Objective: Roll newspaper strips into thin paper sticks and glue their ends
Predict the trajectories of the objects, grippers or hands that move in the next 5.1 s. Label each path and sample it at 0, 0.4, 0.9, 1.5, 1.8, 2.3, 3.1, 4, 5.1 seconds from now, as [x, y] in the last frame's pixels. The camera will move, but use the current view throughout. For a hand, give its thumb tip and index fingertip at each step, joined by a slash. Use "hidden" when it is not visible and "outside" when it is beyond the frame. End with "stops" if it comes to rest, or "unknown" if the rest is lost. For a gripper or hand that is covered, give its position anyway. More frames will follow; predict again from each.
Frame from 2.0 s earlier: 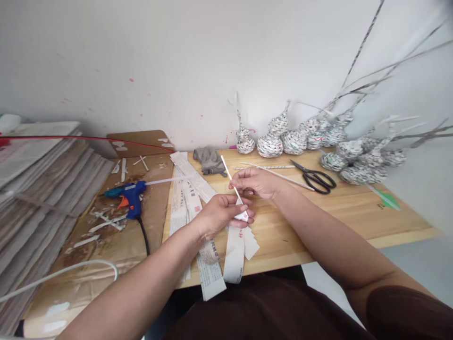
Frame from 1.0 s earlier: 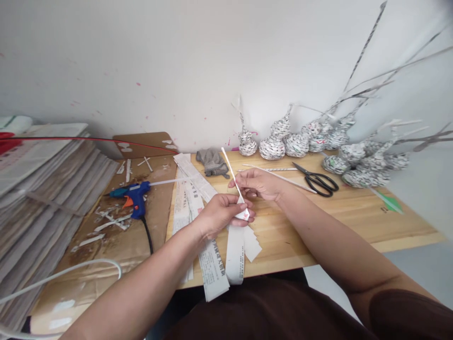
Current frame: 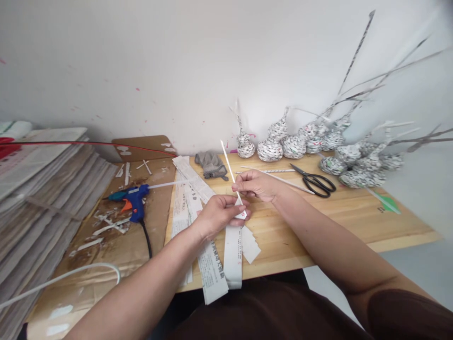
rolled newspaper strip (white paper stick): [239, 196] [239, 196] [238, 195] [239, 193] [236, 188] [231, 179] [237, 188] [238, 187] [242, 183]
left hand: [252, 206]/[250, 206] [252, 206]/[252, 208] [251, 206]/[252, 207] [250, 204]/[253, 206] [249, 203]/[252, 204] [244, 197]/[250, 197] [250, 204]/[251, 205] [251, 207]/[252, 212] [255, 210]/[255, 214]
right hand: [232, 186]/[240, 188] [233, 183]/[232, 187] [232, 182]/[234, 188] [233, 184]/[235, 189] [233, 167]/[234, 183] unknown

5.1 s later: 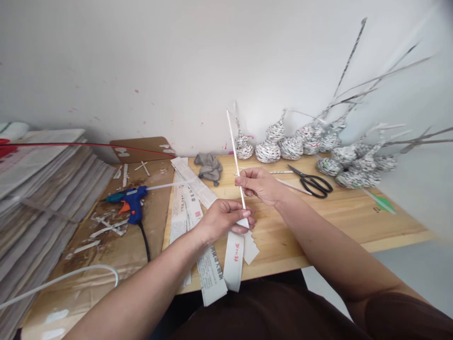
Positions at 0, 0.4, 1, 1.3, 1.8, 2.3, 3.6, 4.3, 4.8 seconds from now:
rolled newspaper strip (white paper stick): [240, 184] [237, 180] [237, 177] [238, 173] [238, 171] [239, 170] [238, 163] [237, 161] [237, 158]

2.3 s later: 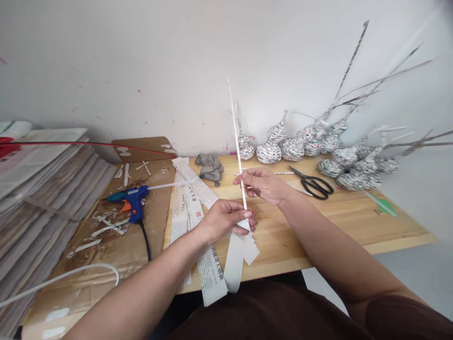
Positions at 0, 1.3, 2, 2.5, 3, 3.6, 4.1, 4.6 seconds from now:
rolled newspaper strip (white paper stick): [241, 170] [239, 163] [238, 161] [239, 159] [235, 157] [228, 155] [232, 157] [233, 151]
left hand: [254, 213]/[255, 217] [255, 214]/[256, 217] [254, 210]/[256, 215] [254, 211]/[256, 214] [254, 210]/[257, 211] [248, 203]/[252, 206] [250, 208]/[251, 212] [254, 211]/[255, 215]
right hand: [239, 177]/[240, 185] [240, 178]/[239, 184] [239, 183]/[235, 189] [238, 183]/[243, 189] [220, 175]/[217, 168] [212, 162]/[217, 157] [231, 184]/[229, 189] [237, 186]/[235, 189]

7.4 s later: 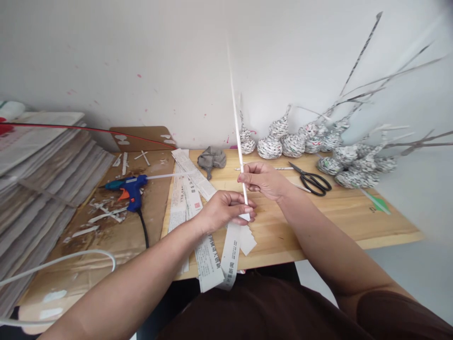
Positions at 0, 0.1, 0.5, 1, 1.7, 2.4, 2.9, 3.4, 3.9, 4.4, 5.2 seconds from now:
rolled newspaper strip (white paper stick): [237, 134] [235, 134] [231, 132] [236, 122] [239, 116] [239, 114] [241, 109] [245, 102] [247, 103] [258, 111] [295, 132]
left hand: [255, 209]/[255, 207] [255, 209]/[254, 206] [255, 207]/[253, 205] [256, 209]/[255, 207] [256, 208]/[254, 206] [255, 209]/[254, 206] [253, 208]/[253, 205] [252, 205]/[251, 203] [252, 205]/[251, 202] [248, 202]/[246, 199] [230, 179]/[226, 176]
right hand: [239, 176]/[243, 182] [239, 174]/[239, 182] [239, 175]/[236, 182] [240, 175]/[242, 179] [240, 174]/[242, 179] [241, 174]/[242, 178] [240, 177]/[242, 181] [241, 175]/[239, 179] [240, 177]/[245, 180] [242, 173]/[242, 175] [249, 157]/[255, 164]

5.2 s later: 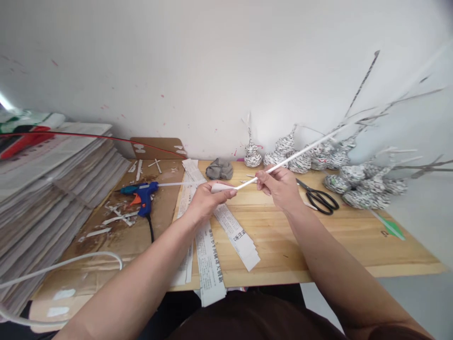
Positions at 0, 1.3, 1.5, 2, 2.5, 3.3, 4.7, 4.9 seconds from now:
rolled newspaper strip (white paper stick): [301, 152] [268, 205] [270, 208] [267, 213] [266, 217] [269, 234] [272, 242] [272, 248]
left hand: [237, 191]/[234, 189] [202, 165]/[203, 167] [202, 166]/[204, 167] [201, 166]/[204, 168] [197, 164]/[200, 166] [194, 162]/[197, 164] [191, 162]/[196, 162] [190, 162]/[196, 163]
right hand: [256, 172]/[262, 179] [240, 193]/[239, 191] [241, 193]/[240, 199] [235, 196]/[233, 205] [229, 199]/[231, 206] [246, 222]/[249, 230] [251, 229]/[253, 238] [255, 225]/[250, 244]

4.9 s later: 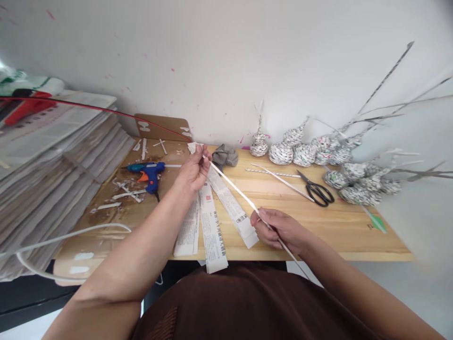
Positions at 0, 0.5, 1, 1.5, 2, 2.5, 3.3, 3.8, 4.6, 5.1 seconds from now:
rolled newspaper strip (white paper stick): [273, 231] [273, 234] [264, 226] [262, 228] [262, 225] [259, 222] [255, 218] [257, 212] stops
left hand: [199, 146]/[205, 147] [200, 147]/[206, 147] [201, 147]/[207, 148] [204, 149]/[209, 150] [205, 149]/[210, 152] [204, 150]/[209, 151] [206, 148]/[213, 151] [209, 149]/[215, 152] [214, 153]/[219, 151] [218, 156]/[221, 152]
right hand: [259, 210]/[252, 226] [266, 217]/[260, 238] [252, 207]/[249, 222] [250, 209]/[250, 228] [250, 212]/[256, 220] [246, 203]/[242, 219] [240, 193]/[239, 205] [238, 190]/[238, 199] [232, 186]/[234, 194] [232, 180]/[234, 193]

